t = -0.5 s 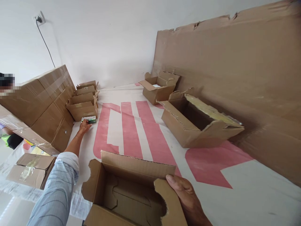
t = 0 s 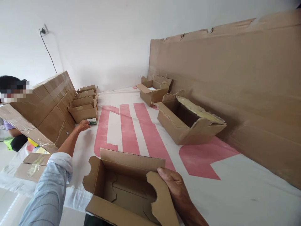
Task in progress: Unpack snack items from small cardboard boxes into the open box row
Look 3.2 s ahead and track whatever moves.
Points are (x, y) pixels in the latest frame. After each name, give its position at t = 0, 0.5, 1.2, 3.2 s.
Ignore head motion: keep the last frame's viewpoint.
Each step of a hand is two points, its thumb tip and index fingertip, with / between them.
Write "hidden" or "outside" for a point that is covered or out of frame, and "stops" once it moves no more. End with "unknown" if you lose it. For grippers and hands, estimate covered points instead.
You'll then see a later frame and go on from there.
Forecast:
open empty cardboard box: (126, 190) (118, 186) (77, 126) (78, 126)
green utility knife: hidden (173, 188) (150, 170) (160, 170)
small taped cardboard box: (35, 168) (35, 168) (35, 168) (40, 175)
left hand: (94, 124)/(91, 124) outside/(114, 192) (77, 141)/(80, 133) (24, 162)/(23, 163)
right hand: (156, 167)/(162, 184) (142, 160)/(143, 172) (138, 163)/(134, 158) (165, 177)/(164, 174)

